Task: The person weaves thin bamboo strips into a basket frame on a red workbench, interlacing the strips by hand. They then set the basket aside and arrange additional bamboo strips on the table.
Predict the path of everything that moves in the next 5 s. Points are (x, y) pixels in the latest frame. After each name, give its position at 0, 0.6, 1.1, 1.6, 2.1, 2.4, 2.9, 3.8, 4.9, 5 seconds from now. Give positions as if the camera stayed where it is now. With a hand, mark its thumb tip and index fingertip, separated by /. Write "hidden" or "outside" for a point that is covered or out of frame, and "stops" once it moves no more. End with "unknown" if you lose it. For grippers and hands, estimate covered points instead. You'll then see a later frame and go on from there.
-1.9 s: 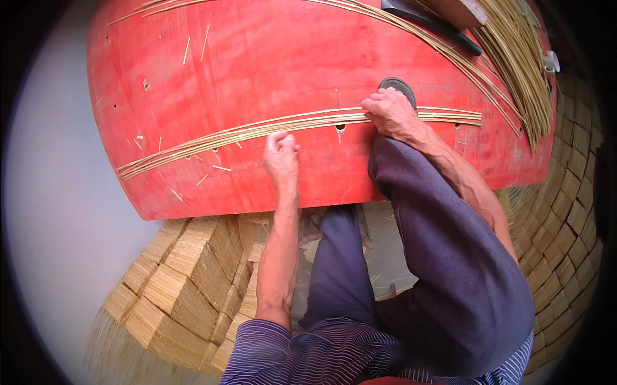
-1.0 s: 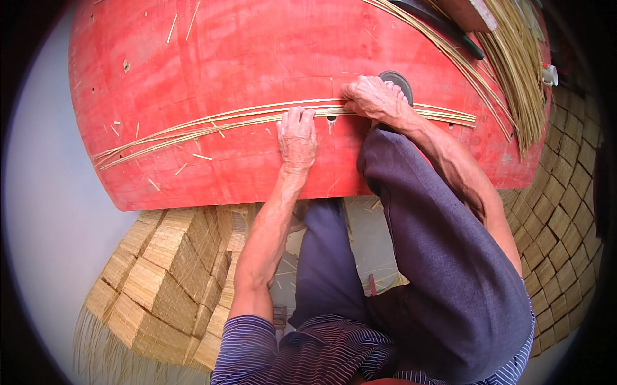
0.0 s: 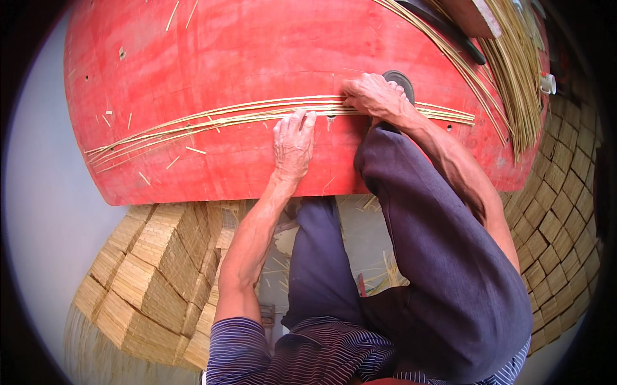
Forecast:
bunch of long bamboo strips: (275, 109) (284, 109) (296, 107) (315, 104) (309, 104) (318, 105) (315, 106) (285, 107) (255, 111) (254, 114)
left hand: (310, 130)/(313, 112) (307, 116)/(305, 107) (310, 109)/(304, 99) (305, 106)/(298, 102) (306, 103)/(297, 103) (308, 104)/(300, 103) (307, 105)/(300, 102) (271, 126)/(269, 124) (285, 128)/(283, 125) (287, 126)/(285, 123)
right hand: (350, 102)/(357, 98) (424, 108)/(427, 108) (416, 108)/(424, 110) (409, 108)/(418, 111) (424, 105)/(428, 107) (472, 126)/(472, 123) (472, 123)/(472, 120) (391, 101)/(387, 92) (333, 110)/(336, 106) (338, 112)/(340, 109)

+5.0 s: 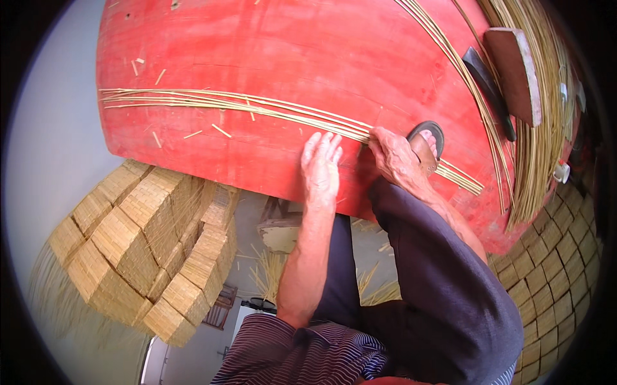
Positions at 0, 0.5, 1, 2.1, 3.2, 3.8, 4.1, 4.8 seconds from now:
bunch of long bamboo strips: (299, 113) (286, 101) (315, 114) (323, 116) (322, 116) (318, 122) (321, 124) (329, 129)
left hand: (327, 138)/(323, 131) (332, 134)/(328, 128) (339, 133)/(331, 127) (338, 135)/(345, 133) (345, 135)/(344, 126) (349, 134)/(347, 132) (351, 135)/(348, 133) (337, 129)/(342, 120)
right hand: (379, 145)/(381, 142) (376, 148)/(380, 144) (382, 139)/(380, 136) (390, 145)/(390, 145) (387, 148)/(390, 146) (387, 137)/(385, 132) (388, 135)/(387, 132) (402, 124)/(401, 121)

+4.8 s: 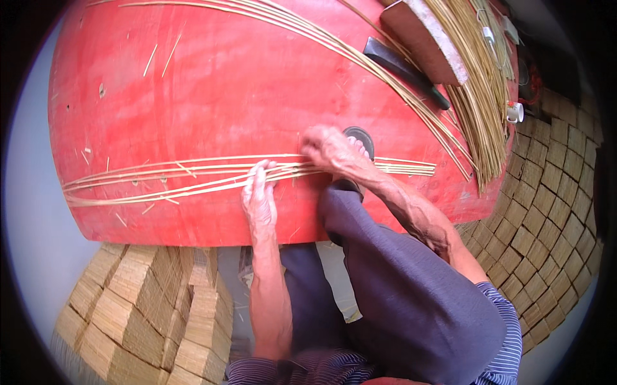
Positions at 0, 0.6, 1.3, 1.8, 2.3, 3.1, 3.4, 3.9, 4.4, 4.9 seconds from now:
bunch of long bamboo strips: (255, 171) (238, 173) (227, 187) (220, 181) (231, 166) stops
single pale bamboo strip: hidden (359, 58) (260, 125) (252, 139) (268, 135) (272, 130) (273, 133) (275, 128) (272, 138) (294, 145)
thin bamboo strip: hidden hidden (332, 12) (332, 12) (332, 12) (321, 5) (319, 6) (321, 14) (348, 48) (348, 48)
left hand: (259, 171)/(263, 159) (198, 194)/(216, 167) (230, 174)/(233, 145) (218, 194)/(215, 186) (259, 228)/(260, 222) (256, 251)/(261, 244) (259, 249)/(264, 242) (280, 231)/(283, 229) (283, 202)/(270, 191) (303, 201)/(290, 189)
right hand: (316, 141)/(315, 138) (388, 79)/(386, 77) (329, 130)/(321, 129) (291, 95)/(298, 95) (273, 69)/(272, 62) (298, 1)/outside (291, 7)/outside (291, 8)/outside (273, 122)/(274, 120) (298, 128)/(302, 124)

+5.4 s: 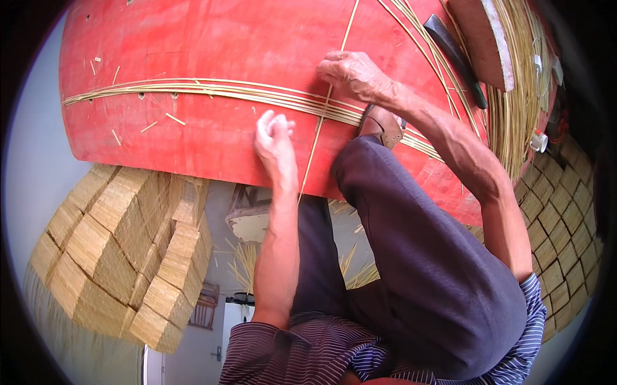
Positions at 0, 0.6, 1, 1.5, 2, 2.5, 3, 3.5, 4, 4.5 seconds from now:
bunch of long bamboo strips: (260, 93) (246, 97) (245, 98) (258, 97) (248, 96) (254, 95) (257, 99) (256, 101) (261, 97) (260, 96)
single pale bamboo strip: (331, 91) (346, 62) stops
left hand: (283, 119)/(275, 112) (270, 110)/(263, 114) (273, 111)/(256, 110) (269, 111)/(265, 100) (274, 111)/(272, 109) (269, 107)/(274, 106) (274, 102)/(269, 97) (263, 95)/(259, 91) (256, 93)/(258, 85) (255, 93)/(255, 85)
right hand: (327, 78)/(331, 73) (302, 99)/(301, 99) (294, 111)/(299, 107) (295, 109)/(297, 105) (300, 109)/(296, 107) (307, 103)/(306, 104) (303, 90)/(305, 86) (306, 82)/(306, 77) outside (442, 2)/outside

